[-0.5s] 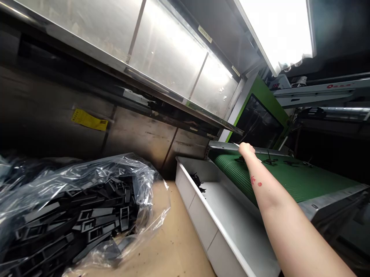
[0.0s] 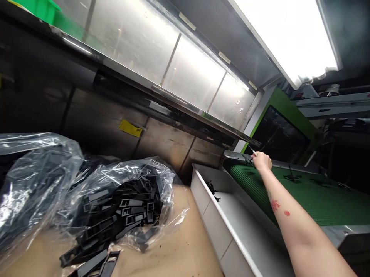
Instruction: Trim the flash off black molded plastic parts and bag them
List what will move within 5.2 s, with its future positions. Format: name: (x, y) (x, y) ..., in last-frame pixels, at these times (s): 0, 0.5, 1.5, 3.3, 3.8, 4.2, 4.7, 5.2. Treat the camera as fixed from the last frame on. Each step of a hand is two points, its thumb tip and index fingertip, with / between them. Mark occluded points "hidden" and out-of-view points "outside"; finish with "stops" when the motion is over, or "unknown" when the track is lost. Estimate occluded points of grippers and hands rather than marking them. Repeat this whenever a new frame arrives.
small trimming knife: (253, 152) outside outside hidden hidden hidden outside outside
black plastic runner: (249, 160) outside outside hidden hidden hidden hidden hidden
right hand: (252, 155)/(253, 154) outside outside unknown

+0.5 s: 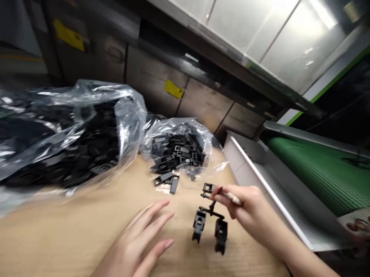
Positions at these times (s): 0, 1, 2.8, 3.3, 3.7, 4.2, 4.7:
small trimming knife: (232, 198) (192, 210) hidden hidden hidden (241, 266) (216, 274)
black plastic runner: (212, 209) (191, 228) hidden hidden hidden hidden hidden
chunky black plastic clip: (221, 234) (180, 234) hidden hidden (190, 248) (208, 259) (208, 260)
chunky black plastic clip: (199, 225) hidden hidden hidden (186, 213) stops
flat black plastic lever: (208, 189) hidden hidden hidden (216, 222) stops
left hand: (166, 239)/(173, 216) (180, 246)/(184, 213) unknown
right hand: (222, 195)/(217, 206) (198, 216)/(193, 228) unknown

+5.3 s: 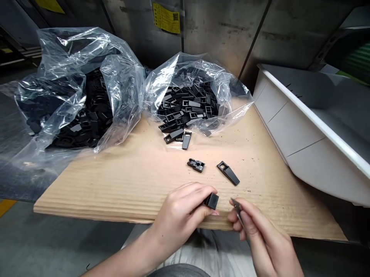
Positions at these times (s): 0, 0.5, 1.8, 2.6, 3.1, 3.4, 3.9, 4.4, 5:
small trimming knife: (239, 212) (223, 206) (221, 206) (244, 219) (222, 213) (222, 210) (240, 210) (226, 215) (224, 216)
chunky black plastic clip: (212, 201) (212, 203) (209, 202) (209, 205) (209, 203) (209, 204) (212, 207) (215, 216) (214, 217)
left hand: (212, 205)/(220, 201) (212, 205)/(219, 205) (210, 204)/(221, 202) (209, 207)/(221, 207) (210, 205)/(216, 211) (211, 207)/(218, 210) (210, 208)/(221, 209) (207, 211)/(223, 211) (211, 214)/(226, 216)
right hand: (243, 220)/(230, 209) (229, 215)/(217, 209) (225, 218)/(216, 206) (235, 221)/(226, 215) (223, 221)/(211, 211) (225, 218)/(217, 212) (241, 218)/(231, 206) (233, 215)/(232, 237) (222, 208)/(228, 237)

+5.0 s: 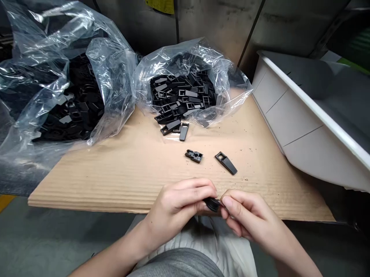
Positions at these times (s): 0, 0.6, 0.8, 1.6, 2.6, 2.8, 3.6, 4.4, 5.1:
small trimming knife: (222, 203) (226, 197) (222, 201) (223, 195) (219, 195) (242, 198) (251, 215) (234, 203) (250, 220)
chunky black plastic clip: (212, 204) (209, 192) (208, 192) (209, 193) (210, 193) (209, 192) (209, 196) (206, 198) (210, 201)
left hand: (209, 201)/(223, 203) (208, 194)/(212, 207) (207, 194)/(216, 201) (208, 196)/(220, 193) (209, 195)/(219, 195) (209, 195)/(219, 197) (207, 200)/(216, 196) (205, 203)/(215, 204) (211, 205)/(218, 178)
right hand: (220, 195)/(225, 222) (228, 207)/(218, 195) (221, 209)/(211, 198) (226, 201)/(217, 201) (221, 198)/(213, 209) (228, 197)/(225, 191) (233, 203)/(227, 204) (226, 210)/(215, 185) (223, 209)/(219, 187)

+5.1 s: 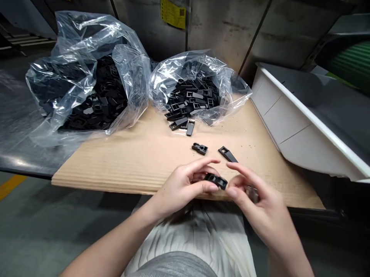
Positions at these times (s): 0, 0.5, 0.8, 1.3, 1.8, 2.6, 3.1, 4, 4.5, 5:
small trimming knife: (250, 192) (341, 203) (264, 153) (226, 185) (235, 188) (230, 170) (226, 184) (235, 184) (235, 186) (239, 186)
chunky black plastic clip: (216, 181) (213, 175) (212, 173) (213, 173) (212, 168) (210, 172) (213, 175) stops
left hand: (216, 184)/(223, 161) (213, 179)/(219, 174) (211, 173)/(221, 171) (210, 173)/(224, 171) (210, 168)/(215, 172) (205, 170)/(216, 172) (208, 177)/(221, 169) (209, 175)/(221, 170) (209, 174)/(221, 169) (208, 178)/(221, 171)
right hand: (227, 186)/(224, 169) (350, 170)/(340, 177) (259, 161)/(253, 147) (229, 199)/(223, 183) (237, 189)/(229, 181) (232, 184)/(229, 168) (232, 188)/(222, 183) (223, 178)/(223, 180) (224, 183)/(221, 175) (226, 181)/(223, 181)

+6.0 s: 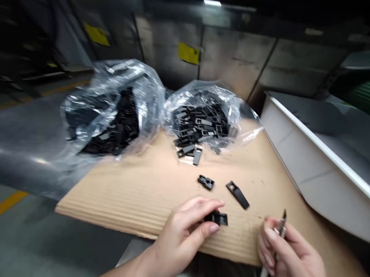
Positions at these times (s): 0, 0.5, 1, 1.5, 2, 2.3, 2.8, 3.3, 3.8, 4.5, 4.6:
small trimming knife: (280, 230) (270, 233) (258, 236) (225, 232) (246, 238) (227, 239) (239, 222) (227, 230) (244, 255) (236, 227) (236, 226)
chunky black plastic clip: (206, 182) (206, 182) (205, 215) (214, 222) (215, 226) (216, 226) (216, 230) (216, 226) (217, 223) (206, 222) (203, 212)
left hand: (215, 228)/(226, 210) (178, 161)/(184, 152) (208, 223)/(212, 204) (205, 224)/(218, 219) (209, 228)/(220, 232) (208, 227)/(222, 226) (210, 231)/(225, 230) (211, 232)/(225, 232) (211, 227)/(223, 225) (211, 237)/(218, 221) (208, 229)/(214, 216)

